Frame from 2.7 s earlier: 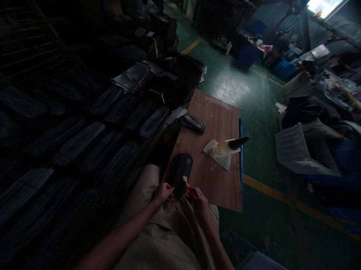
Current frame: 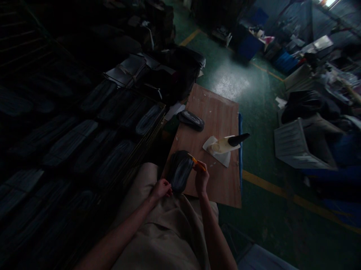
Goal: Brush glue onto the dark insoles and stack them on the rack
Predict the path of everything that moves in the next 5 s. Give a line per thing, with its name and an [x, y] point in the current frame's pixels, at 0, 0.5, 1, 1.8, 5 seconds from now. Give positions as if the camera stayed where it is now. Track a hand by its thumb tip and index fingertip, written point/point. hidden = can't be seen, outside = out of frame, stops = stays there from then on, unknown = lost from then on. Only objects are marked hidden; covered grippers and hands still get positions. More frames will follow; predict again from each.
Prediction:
orange-handled glue brush: [197, 164] [197, 168] [188, 187] [185, 198] [200, 183]
dark insole: [182, 172] [182, 171] [181, 171] [181, 171] [36, 86]
left hand: [170, 185]/[170, 185] [170, 185]/[169, 185] [170, 185]/[169, 185] [171, 184]/[169, 186] [148, 155]/[145, 156]
right hand: [198, 167]/[197, 163] [199, 171]/[197, 167] [187, 193]/[186, 188] [186, 202]/[186, 197] [204, 188]/[203, 184]

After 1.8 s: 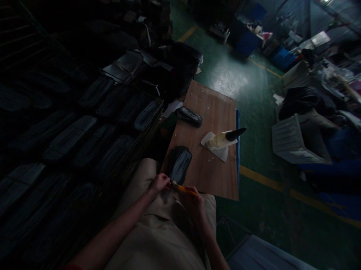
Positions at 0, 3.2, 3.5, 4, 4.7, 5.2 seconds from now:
orange-handled glue brush: [184, 190] [198, 176] [196, 173] [225, 154] [220, 147] [225, 151]
dark insole: [180, 166] [34, 83] stops
left hand: [171, 178]/[169, 179] [147, 148]/[144, 150] [176, 179]/[170, 180] [178, 179]/[171, 184] [175, 179]/[169, 183] [174, 178]/[170, 183]
right hand: [185, 194]/[185, 189] [202, 180]/[201, 176] [200, 179]/[197, 174] [223, 154]/[221, 151] [219, 148]/[216, 146] [223, 152]/[224, 148]

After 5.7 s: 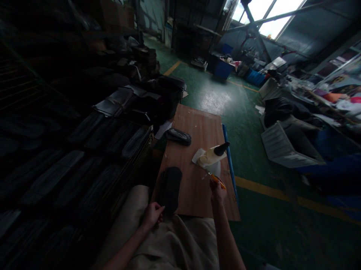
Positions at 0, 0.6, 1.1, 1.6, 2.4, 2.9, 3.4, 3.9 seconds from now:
orange-handled glue brush: [215, 179] [191, 191] [193, 197] [192, 192] [184, 181] [183, 180] [181, 194] [176, 216]
right hand: [218, 179]/[218, 179] [195, 194]/[193, 189] [199, 201]/[197, 195] [195, 197]/[194, 191] [183, 185]/[180, 181] [184, 185]/[180, 181] [183, 199]/[179, 196] [179, 224]/[176, 217]

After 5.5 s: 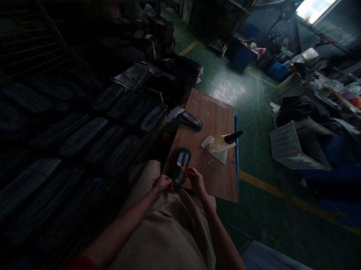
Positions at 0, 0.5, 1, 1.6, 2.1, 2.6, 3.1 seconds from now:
orange-handled glue brush: [187, 170] [187, 184] [194, 159] [193, 165] [191, 158] [187, 178] [189, 187]
right hand: [188, 173]/[185, 171] [191, 186]/[188, 182] [195, 164]/[192, 159] [194, 169]/[190, 166] [192, 162]/[188, 160] [188, 184]/[185, 180] [192, 193]/[191, 188]

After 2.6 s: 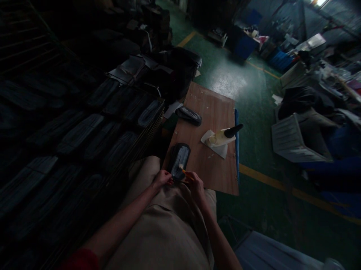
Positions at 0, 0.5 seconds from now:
orange-handled glue brush: [186, 173] [188, 182]
right hand: [187, 178]/[184, 175] [192, 188]/[190, 183]

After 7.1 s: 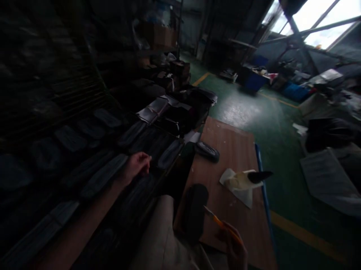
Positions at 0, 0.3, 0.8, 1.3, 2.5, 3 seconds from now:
orange-handled glue brush: hidden [220, 218] [211, 212] [212, 210] [205, 239] [211, 205]
left hand: [153, 158]/[150, 161] [188, 226]/[183, 227] [188, 228]/[188, 234] stops

